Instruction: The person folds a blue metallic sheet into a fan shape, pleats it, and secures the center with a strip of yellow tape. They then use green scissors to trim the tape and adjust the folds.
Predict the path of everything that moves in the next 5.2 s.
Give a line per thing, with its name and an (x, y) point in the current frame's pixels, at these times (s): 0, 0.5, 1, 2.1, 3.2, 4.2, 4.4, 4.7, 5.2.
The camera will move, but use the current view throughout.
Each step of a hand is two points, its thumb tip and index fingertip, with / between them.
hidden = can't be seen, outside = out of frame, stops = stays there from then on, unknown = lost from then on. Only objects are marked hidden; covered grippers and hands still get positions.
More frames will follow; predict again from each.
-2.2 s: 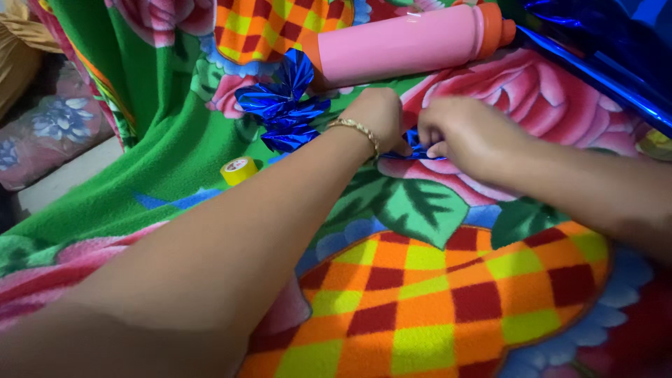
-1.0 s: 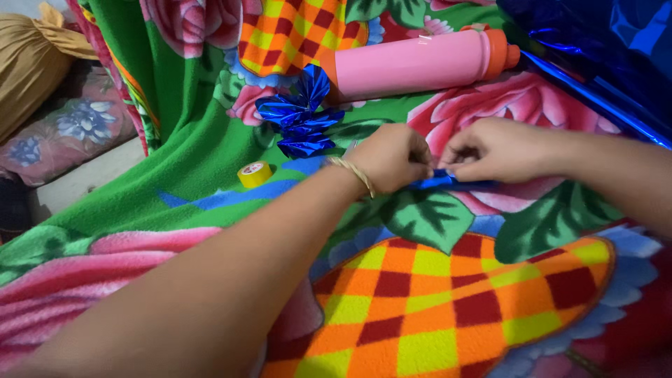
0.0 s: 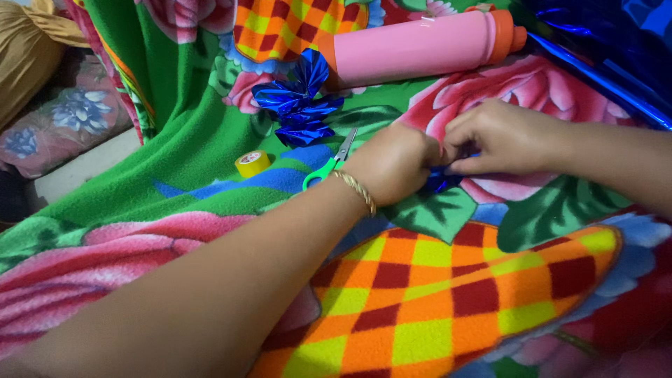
blue metallic foil piece: (441, 174) (445, 184) (448, 193) (442, 158) (447, 162) (445, 160) (444, 159) (448, 135) (468, 88)
left hand: (424, 173)/(436, 167) (434, 200)/(443, 197) (431, 192)/(417, 177) (423, 163)/(432, 166) (437, 166)/(425, 135) (433, 172)/(422, 151) (436, 168)/(422, 151) (419, 105)/(389, 91) (458, 84)/(455, 89)
right hand: (454, 174)/(449, 162) (465, 200)/(456, 189) (455, 190)/(446, 176) (451, 176)/(452, 164) (461, 166)/(465, 154) (459, 167)/(459, 145) (456, 164)/(454, 148) (458, 141)/(452, 129) (472, 86)/(471, 74)

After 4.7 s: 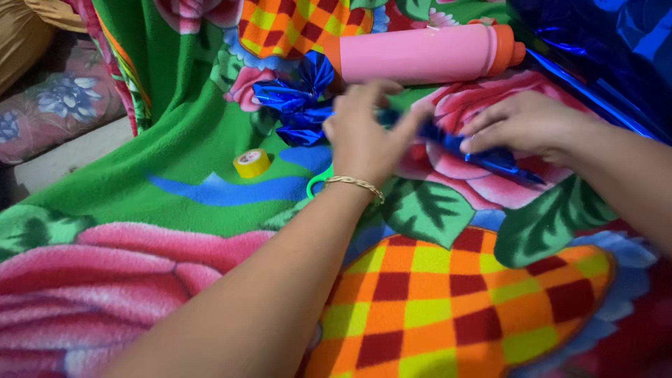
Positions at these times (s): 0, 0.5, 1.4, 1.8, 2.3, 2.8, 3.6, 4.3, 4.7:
blue metallic foil piece: (454, 143) (482, 98) (430, 130) (429, 139) (426, 146) (426, 146) (420, 153) (408, 145) (419, 143)
left hand: (432, 112)/(400, 96) (473, 93)/(467, 97) (429, 133)/(421, 132) (423, 137)/(417, 137) (423, 143)/(415, 142) (420, 142)/(415, 140) (413, 152)/(402, 139) (406, 143)/(419, 149) (411, 140)/(408, 136)
right hand: (464, 150)/(458, 137) (487, 96)/(485, 84) (452, 127)/(442, 115) (451, 130)/(446, 117) (441, 143)/(433, 147) (438, 141)/(434, 140) (438, 146)/(433, 155) (430, 141)/(421, 149) (433, 139)/(426, 151)

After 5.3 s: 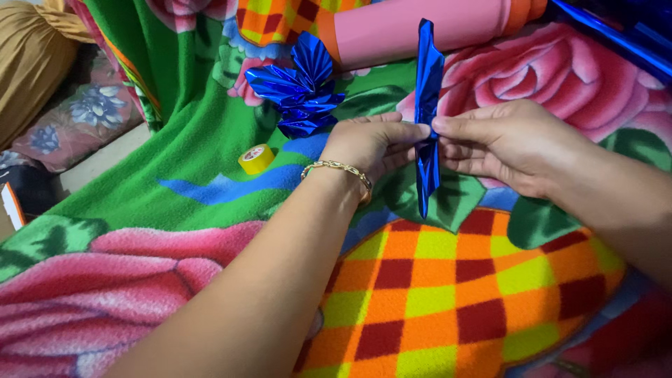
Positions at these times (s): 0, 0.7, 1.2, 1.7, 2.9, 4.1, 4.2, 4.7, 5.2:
blue metallic foil piece: (428, 129) (388, 82) (387, 85) (391, 85) (407, 81) (415, 84) (414, 85) (418, 82) (430, 79)
left hand: (418, 126)/(415, 120) (381, 84)/(369, 84) (381, 85)/(367, 90) (384, 85)/(373, 90) (399, 81)/(375, 84) (409, 86)/(384, 73) (406, 87)/(381, 74) (412, 85)/(374, 67) (402, 78)/(388, 62)
right hand: (444, 122)/(436, 134) (454, 6)/(453, 9) outside (426, 33)/(419, 44) (418, 72)/(429, 64) (426, 83)/(434, 69) (422, 85)/(430, 74) (427, 82)/(430, 79) (438, 74)/(425, 82)

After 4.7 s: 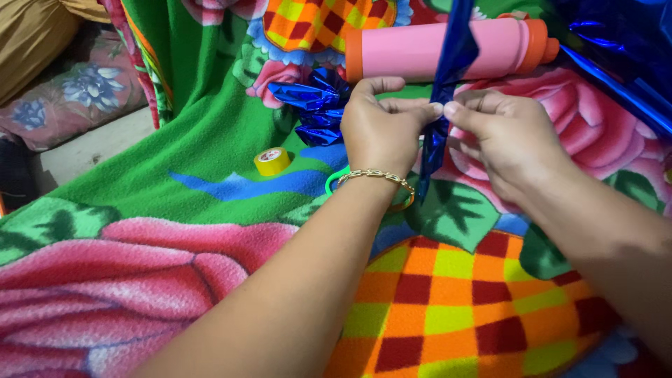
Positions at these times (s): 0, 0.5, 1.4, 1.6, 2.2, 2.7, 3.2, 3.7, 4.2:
blue metallic foil piece: (442, 108) (454, 107) (442, 123) (436, 124) (443, 120) (435, 126) (451, 121) (453, 113) (448, 124)
left hand: (438, 110)/(402, 88) (430, 102)/(414, 85) (438, 119)/(405, 105) (431, 122)/(397, 106) (428, 113)/(414, 110) (429, 120)/(437, 130) (435, 132)/(446, 126) (436, 107)/(437, 111) (447, 112)/(444, 119)
right hand: (451, 110)/(453, 106) (462, 103)/(447, 109) (455, 125)/(450, 126) (446, 119)/(442, 128) (456, 119)/(446, 127) (459, 125)/(453, 103) (471, 138)/(465, 128) (474, 130)/(471, 109) (471, 144)/(467, 132)

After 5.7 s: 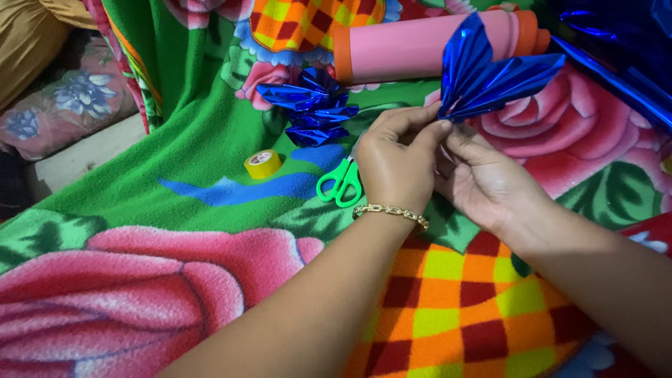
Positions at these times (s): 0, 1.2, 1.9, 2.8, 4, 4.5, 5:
blue metallic foil piece: (458, 103) (426, 121) (425, 126) (461, 95) (492, 81) (490, 61) (523, 49)
left hand: (443, 124)/(436, 107) (421, 122)/(370, 96) (422, 120)/(354, 101) (447, 108)/(381, 86) (436, 31)/(438, 45) (406, 26)/(399, 44) (436, 32)/(439, 18)
right hand: (455, 129)/(443, 115) (443, 149)/(444, 129) (446, 149)/(434, 126) (470, 113)/(464, 110) (499, 114)/(473, 116) (503, 92)/(490, 98) (523, 84)/(516, 89)

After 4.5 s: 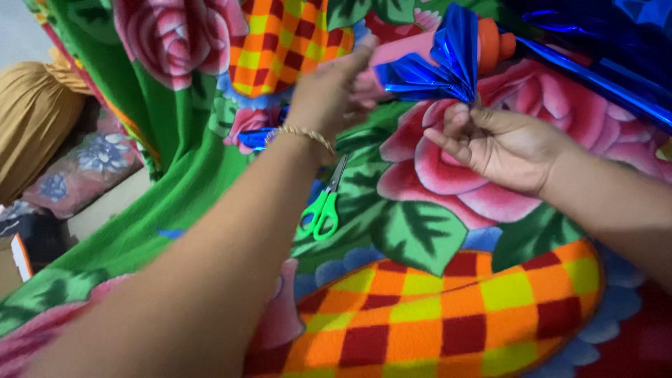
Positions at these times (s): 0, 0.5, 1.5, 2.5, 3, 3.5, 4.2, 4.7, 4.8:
blue metallic foil piece: (454, 76) (483, 61) (487, 49) (470, 56) (472, 59) (479, 59) (482, 57) (449, 79) (432, 92)
left hand: (367, 57)/(368, 71) (406, 53)/(406, 39) outside (450, 70)/(433, 62) (454, 77)/(436, 61) (455, 77)/(426, 40) (456, 75)/(455, 49) (448, 66)/(378, 34) (424, 75)/(357, 49)
right hand: (471, 102)/(460, 110) (488, 93)/(482, 98) (493, 81)/(486, 77) (467, 94)/(465, 69) (459, 99)/(467, 66) (467, 89)/(473, 60) (463, 93)/(461, 64) (459, 101)/(455, 74) (449, 109)/(433, 92)

